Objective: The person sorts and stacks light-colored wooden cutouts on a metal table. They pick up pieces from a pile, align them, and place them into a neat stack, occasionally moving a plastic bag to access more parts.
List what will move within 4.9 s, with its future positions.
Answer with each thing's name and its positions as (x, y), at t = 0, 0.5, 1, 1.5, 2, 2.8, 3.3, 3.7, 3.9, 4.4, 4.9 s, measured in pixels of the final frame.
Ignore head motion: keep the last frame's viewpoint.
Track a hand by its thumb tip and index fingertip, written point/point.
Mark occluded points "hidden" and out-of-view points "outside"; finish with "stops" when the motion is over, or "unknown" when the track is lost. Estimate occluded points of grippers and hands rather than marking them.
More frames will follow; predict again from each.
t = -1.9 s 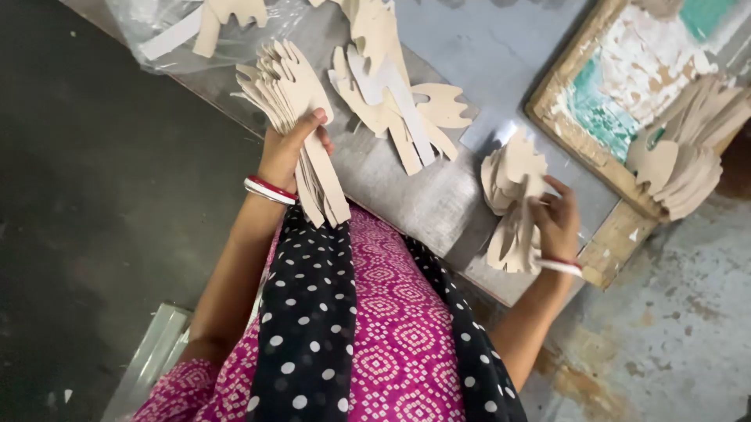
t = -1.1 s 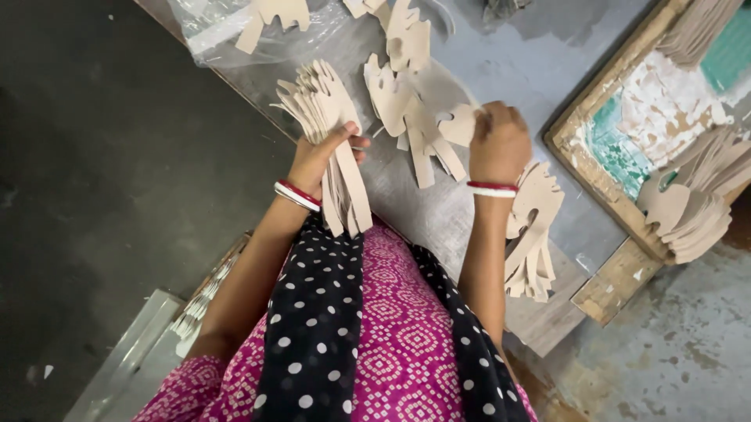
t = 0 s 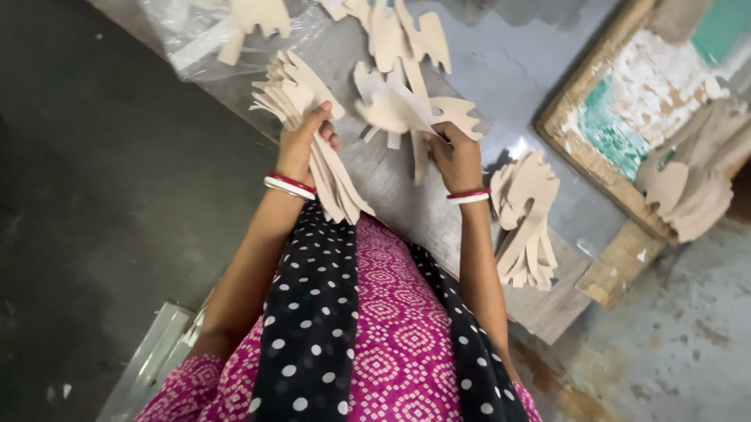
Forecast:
bundle of beige cutouts: (309, 127) (314, 125) (313, 140) (312, 145) (309, 131) (297, 130) (316, 124) (322, 122) (322, 125) (319, 134) (283, 128)
beige cutout with white back: (405, 108) (540, 206) (540, 206) (540, 206) (540, 206) (540, 206) (540, 206) hidden hidden hidden hidden
beige cutout with white back: hidden (412, 102) (422, 101) (434, 79) (305, 111) hidden hidden hidden hidden hidden hidden
beige cutout: hidden hidden hidden (403, 101) (403, 101) (421, 125) (415, 121) (552, 192) (541, 195) stops
beige cutout with white back: hidden hidden hidden hidden hidden (423, 140) (423, 140) (423, 140) (423, 140) (413, 95) (273, 105)
left hand: (327, 107)/(324, 112) (327, 105)/(327, 116) (333, 126)/(334, 129) (324, 125)/(332, 129) (315, 110)/(322, 117) (314, 107)/(312, 110) (337, 113)/(335, 112) (343, 110)/(339, 110) (343, 113)/(343, 113) (332, 122)/(337, 116) (278, 106)/(287, 116)
right hand: (428, 137)/(430, 133) (577, 214)/(589, 213) (421, 119)/(440, 97) (432, 92)/(454, 80) (374, 178)/(362, 160) (434, 161)/(445, 153) (435, 153)/(442, 155) (560, 215)/(566, 216) (524, 216)/(531, 200) (426, 143)/(432, 132) (377, 149)/(376, 145)

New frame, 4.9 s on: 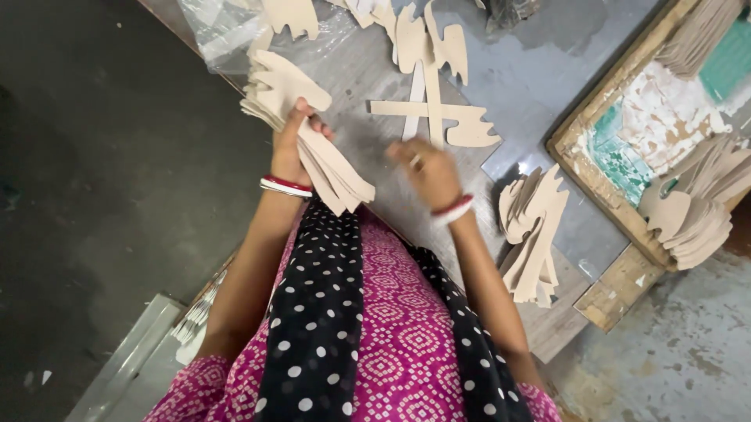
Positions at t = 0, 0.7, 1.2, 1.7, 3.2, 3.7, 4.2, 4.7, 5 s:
bundle of beige cutouts: (303, 127) (309, 124) (326, 127) (299, 135) (363, 120) (482, 146) (306, 122) (281, 143) (285, 153)
beige cutout: (422, 56) (549, 145) (542, 209) (542, 209) hidden hidden hidden hidden hidden
beige cutout: (461, 120) (461, 120) (458, 113) (441, 105) (556, 198) hidden hidden hidden hidden
beige cutout with curled tail: (452, 49) (452, 49) (452, 49) (452, 49) (623, 172) (556, 204) (530, 201) stops
beige cutout with white back: (415, 88) (415, 88) (415, 88) (415, 88) (415, 88) (415, 88) (415, 88) (384, 48) (256, 83)
left hand: (300, 104)/(307, 115) (313, 103)/(319, 111) (343, 112)/(343, 109) (304, 116)/(316, 120) (386, 119)/(381, 114) (509, 165)/(502, 162) (326, 115)/(324, 114) (284, 123)/(297, 131) (280, 129)/(294, 127)
right hand: (395, 154)/(394, 150) (543, 218)/(548, 213) (435, 128)/(433, 102) (427, 111)/(413, 99) (612, 198)/(643, 175) (547, 203)/(579, 187) (544, 171)/(579, 167) (395, 78)/(404, 70) (307, 125)/(300, 112)

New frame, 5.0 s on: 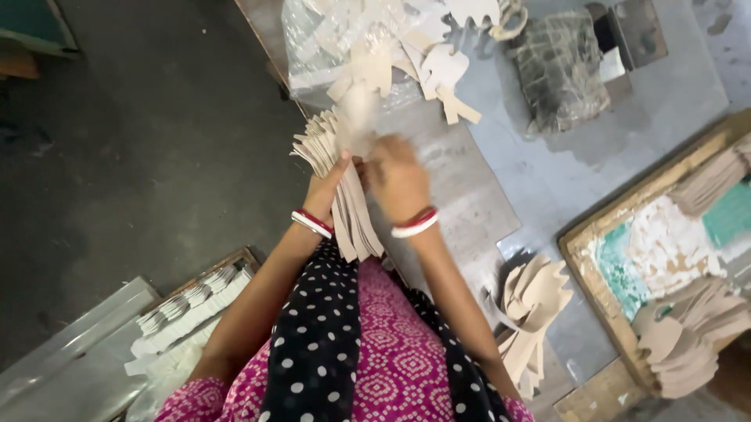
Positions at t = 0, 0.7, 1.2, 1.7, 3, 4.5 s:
bundle of beige cutouts: (340, 176) (228, 123) (201, 108) (201, 117) (239, 122) (364, 143)
clear plastic bag: (358, 49) (409, 32) (423, 19) (393, 9) (356, 10) (356, 10)
beige cutout with white back: (358, 117) (229, 94) hidden hidden hidden hidden
left hand: (346, 154)/(355, 156) (236, 103)/(232, 109) (210, 86)/(213, 97) (208, 96)/(210, 104) (250, 103)/(250, 110) (387, 140)/(392, 129)
right hand: (374, 160)/(373, 147) outside (508, 56)/(508, 52) (348, 12)/outside (405, 136)/(406, 118) (385, 129)/(387, 96)

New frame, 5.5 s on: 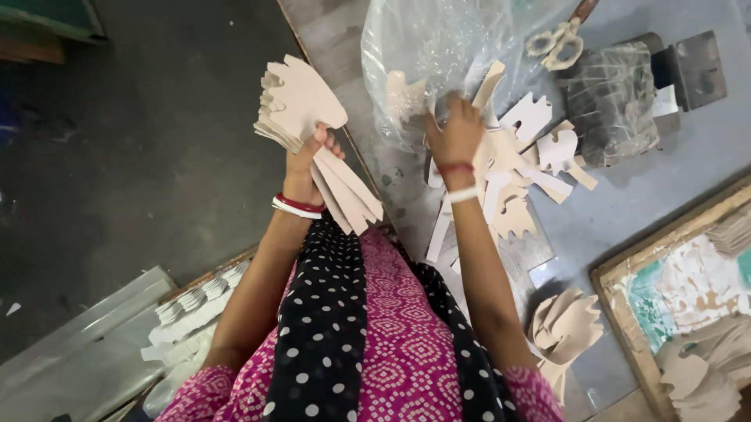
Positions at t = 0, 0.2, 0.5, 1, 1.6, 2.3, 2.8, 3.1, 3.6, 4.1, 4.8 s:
bundle of beige cutouts: (312, 138) (325, 147) (382, 162) (404, 180) (415, 182) (365, 159) (341, 153) (369, 149) (419, 164) (553, 232) (569, 278)
beige cutout: (406, 96) (410, 95) (477, 112) (492, 161) (449, 157) (369, 128) hidden hidden hidden hidden hidden
beige cutout: hidden hidden hidden hidden hidden (483, 111) (510, 100) (714, 298) (570, 309) (570, 299) (548, 308)
left hand: (320, 132)/(324, 127) (332, 135)/(338, 132) (394, 158)/(402, 157) (417, 168)/(429, 177) (424, 190)/(437, 186) (371, 156)/(376, 150) (350, 153)/(354, 147) (377, 149)/(381, 148) (427, 165)/(428, 163) (542, 273)/(538, 263) (559, 292)/(570, 282)
right hand: (426, 112)/(446, 98) (444, 95)/(450, 94) (458, 133)/(463, 132) (473, 178)/(484, 164) (436, 235)/(441, 205) (452, 146)/(453, 125) (518, 120)/(522, 110) (676, 295)/(673, 294) (568, 315)/(581, 332) (536, 329)/(567, 318) (515, 349)/(543, 334)

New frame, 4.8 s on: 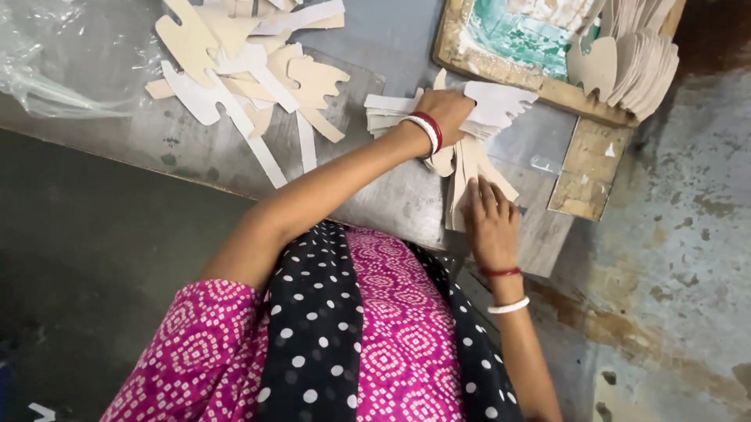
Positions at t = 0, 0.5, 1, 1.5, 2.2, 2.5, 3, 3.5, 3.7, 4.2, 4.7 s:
bundle of beige cutouts: (458, 111) (367, 58) (167, 215) (143, 188) (186, 182) (141, 192) (183, 191) (147, 199) (152, 195) (206, 170) (199, 173)
beige cutout with white back: hidden hidden (197, 50) (307, 52) (166, 158) (116, 162) hidden hidden hidden hidden hidden
beige cutout with white back: (211, 100) (211, 100) (211, 100) (211, 100) (211, 100) (185, 126) (120, 166) (92, 180) hidden hidden hidden
beige cutout: hidden hidden hidden hidden hidden hidden hidden hidden (291, 11) (168, 134) (170, 131)
left hand: (461, 132)/(462, 115) (389, 107)/(391, 90) (173, 205)/(176, 197) (141, 178)/(155, 169) (175, 173)/(206, 166) (120, 179)/(146, 177) (172, 176)/(190, 164) (129, 190)/(151, 184) (149, 189)/(163, 179) (212, 166)/(215, 151) (200, 166)/(215, 148)
right hand: (464, 214)/(471, 181) (475, 213)/(488, 183) (198, 63)/(200, 43) (339, 28)/(328, 38) (200, 206)/(176, 187) (229, 149)/(243, 123) (181, 194)/(152, 175) (260, 77)/(253, 51) (282, 8)/(282, 9) (190, 186)/(162, 139) (216, 192)/(180, 153)

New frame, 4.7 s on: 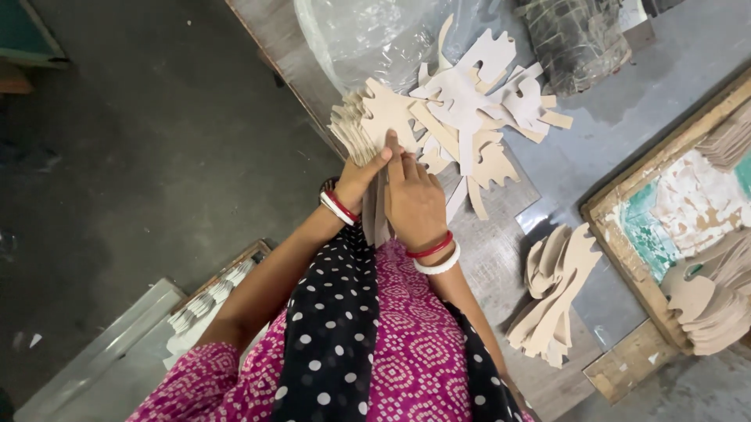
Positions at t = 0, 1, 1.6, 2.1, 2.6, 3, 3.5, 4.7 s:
bundle of beige cutouts: (373, 155) (346, 146) (577, 173) (608, 250) (622, 258) (415, 126) (369, 144) (369, 112)
beige cutout: (390, 115) (353, 116) hidden hidden hidden hidden hidden hidden
beige cutout: hidden (505, 95) (676, 296) (705, 339) (655, 321) (655, 321) hidden hidden
beige cutout: hidden hidden hidden hidden hidden hidden (614, 197) (583, 273)
left hand: (385, 152)/(394, 142) (362, 147)/(362, 140) (573, 225)/(560, 209) (596, 264)/(603, 258) (611, 273)/(615, 257) (435, 125)/(434, 123) (389, 139)/(384, 133) (392, 122)/(391, 117)
right hand: (391, 183)/(397, 141) (517, 110)/(511, 110) (604, 282)/(610, 286) (598, 297)/(610, 305) (552, 366)/(552, 364) (530, 201)/(539, 189) (643, 231)/(638, 215) (613, 285)/(591, 304)

